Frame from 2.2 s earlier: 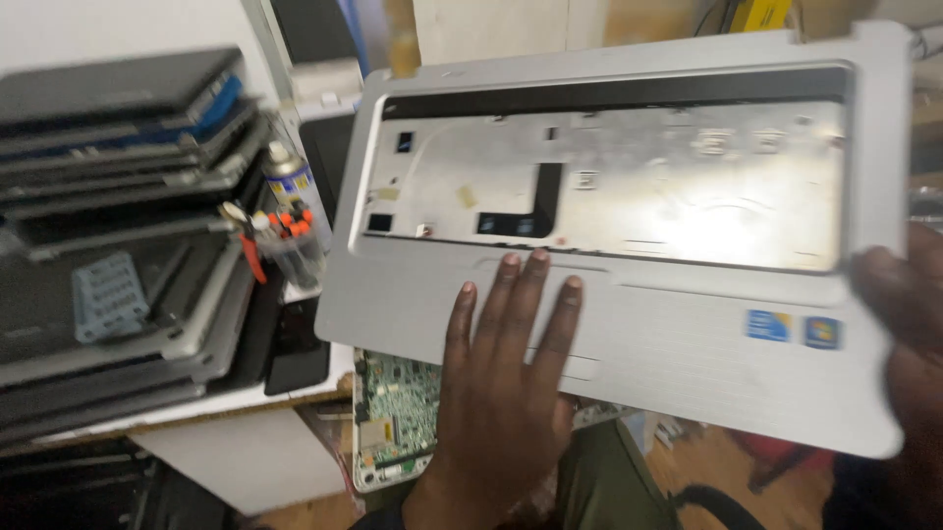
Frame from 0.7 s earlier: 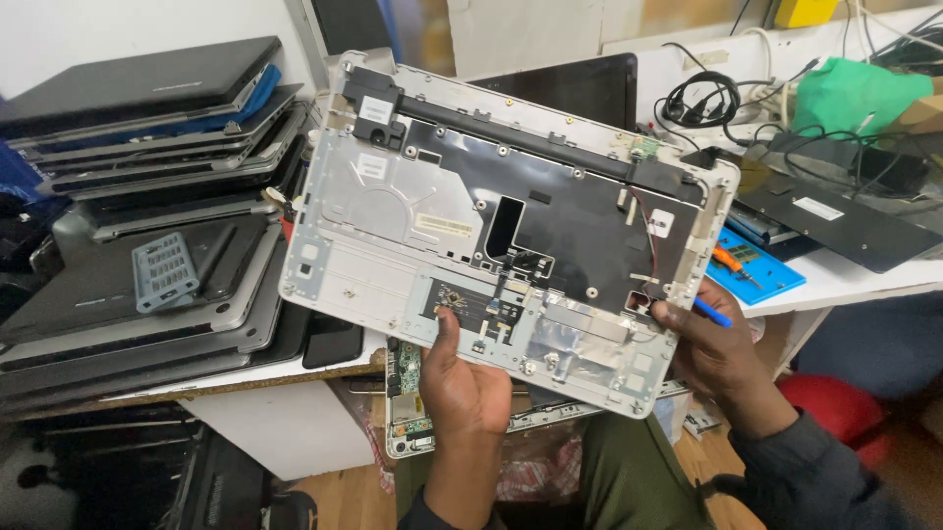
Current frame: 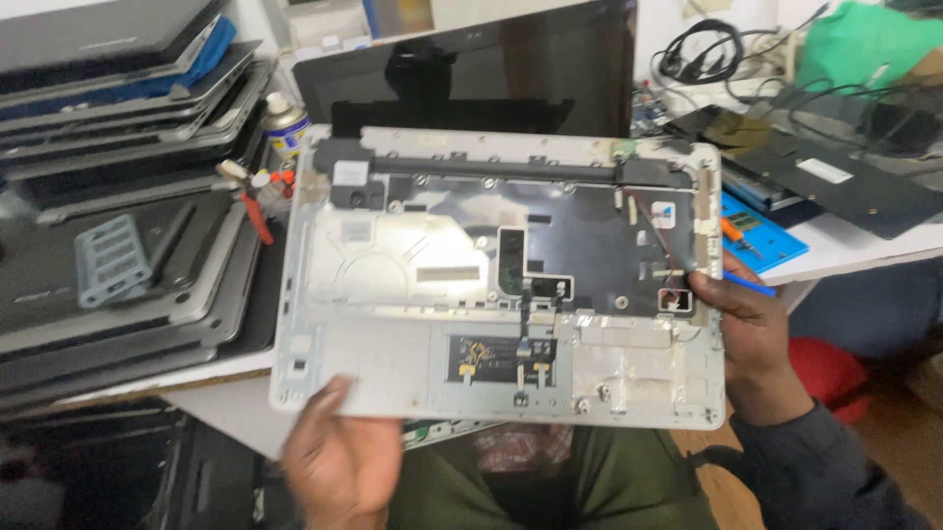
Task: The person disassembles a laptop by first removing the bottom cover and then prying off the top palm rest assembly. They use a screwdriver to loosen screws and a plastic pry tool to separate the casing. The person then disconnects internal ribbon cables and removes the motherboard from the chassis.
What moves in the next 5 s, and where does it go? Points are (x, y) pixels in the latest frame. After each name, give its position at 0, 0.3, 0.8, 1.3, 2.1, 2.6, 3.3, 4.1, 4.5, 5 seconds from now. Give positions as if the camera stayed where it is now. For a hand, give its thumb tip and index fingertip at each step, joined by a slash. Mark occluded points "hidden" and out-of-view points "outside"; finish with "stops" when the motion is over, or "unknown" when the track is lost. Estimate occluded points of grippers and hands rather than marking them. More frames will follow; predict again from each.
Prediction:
silver laptop palm rest assembly: (501, 277) (493, 298) (482, 329) (478, 332) (472, 339) (472, 339) (476, 339) (477, 347) (481, 337) (475, 331)
blue plastic pry tool: (746, 284) (753, 285) (739, 293) (741, 298) stops
left hand: (340, 383)/(334, 326) (255, 424)/(307, 373) (315, 406)/(318, 363) (311, 408)/(311, 369) (313, 410)/(312, 378) (314, 411)/(317, 383) (319, 407)/(321, 376) (228, 359)/(167, 335) (654, 297)/(647, 246) (640, 275)/(625, 286)
right hand: (696, 279)/(680, 244) (705, 283)/(689, 242) (687, 303)/(685, 269) (714, 280)/(696, 300) (695, 277)/(658, 282) (694, 277)/(653, 274) (693, 276)/(652, 275) (679, 277)/(679, 318) (685, 278)/(650, 285) (687, 277)/(655, 291)

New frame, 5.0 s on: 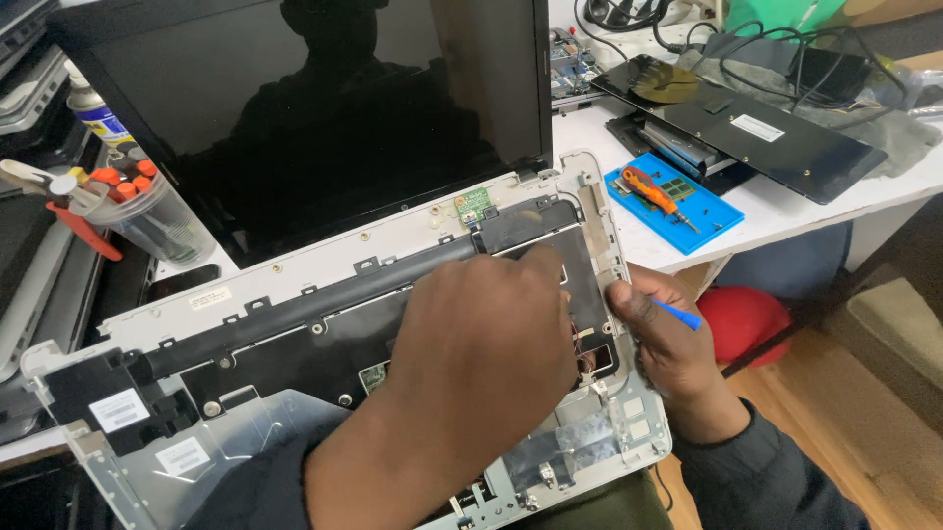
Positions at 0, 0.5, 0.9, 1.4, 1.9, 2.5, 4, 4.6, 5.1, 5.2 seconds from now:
left hand: (556, 296)/(539, 312) (534, 285)/(534, 295) (519, 272)/(522, 297) (517, 273)/(527, 290) (516, 270)/(525, 298) (520, 306)/(523, 302) (513, 278)/(529, 275) (519, 269)/(534, 269) (515, 282)/(542, 265) (513, 282)/(540, 262)

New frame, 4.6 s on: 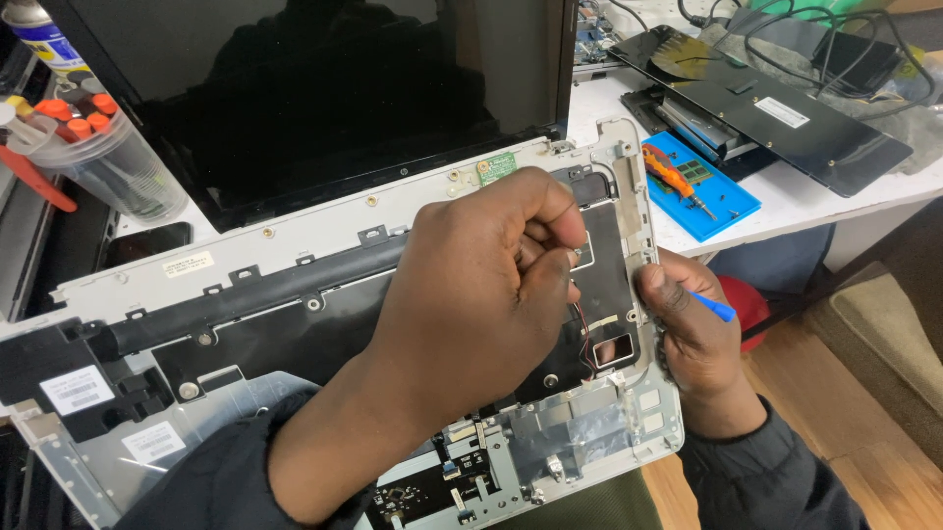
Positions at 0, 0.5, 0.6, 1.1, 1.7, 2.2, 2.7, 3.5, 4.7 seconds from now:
left hand: (561, 247)/(579, 249) (556, 263)/(587, 244) (554, 262)/(585, 240) (575, 256)/(586, 248) (560, 252)/(590, 235) (552, 252)/(581, 239) (573, 244)/(588, 239) (560, 251)/(588, 231) (559, 299)/(572, 266)
right hand: (645, 267)/(604, 297) (644, 270)/(599, 293) (645, 269)/(602, 293) (645, 270)/(602, 273) (644, 268)/(601, 288) (644, 268)/(607, 299) (643, 270)/(606, 295) (643, 269)/(596, 294) (647, 268)/(600, 287)

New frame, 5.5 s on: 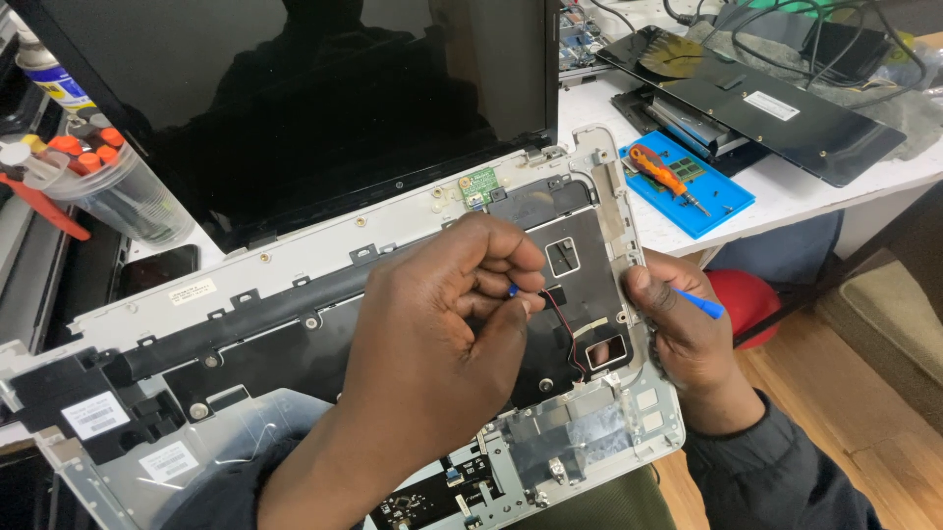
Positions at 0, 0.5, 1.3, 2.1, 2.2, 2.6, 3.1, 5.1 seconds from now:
silver laptop palm rest assembly: (354, 371) (356, 372) (380, 371) (400, 371) (410, 365) (434, 361) (423, 369) (496, 225)
blue plastic pry tool: (700, 303) (699, 303) (698, 299) (694, 286) (698, 282) (699, 287) (700, 294) outside
left hand: (526, 295)/(540, 278) (524, 295)/(543, 276) (103, 466)/outside (198, 512)/(138, 469) (181, 525)/(120, 470) outside/(102, 480) outside/(124, 479) (310, 463)/(331, 402)
right hand: (630, 272)/(589, 295) (631, 271)/(590, 296) (629, 266)/(583, 285) (647, 308)/(631, 259) (647, 295)/(628, 257) (634, 247)/(597, 278) (641, 255)/(615, 269) (899, 237)/(848, 190)

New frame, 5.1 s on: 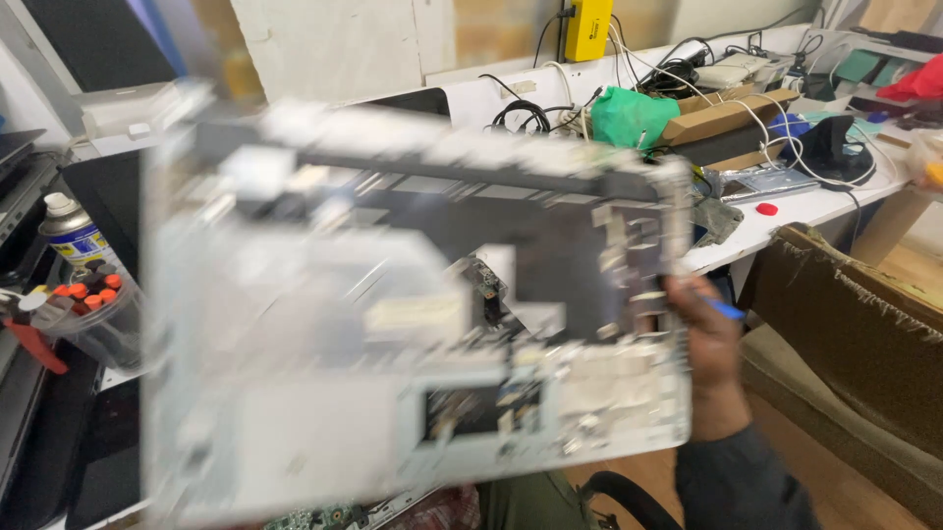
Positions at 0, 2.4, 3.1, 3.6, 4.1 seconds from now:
silver laptop palm rest assembly: (427, 302) (428, 206) stops
blue plastic pry tool: (725, 309) hidden hidden (597, 372) (541, 374)
left hand: outside/(289, 499) (269, 502)/(279, 460) (269, 497)/(283, 458) (269, 505)/(278, 462) outside

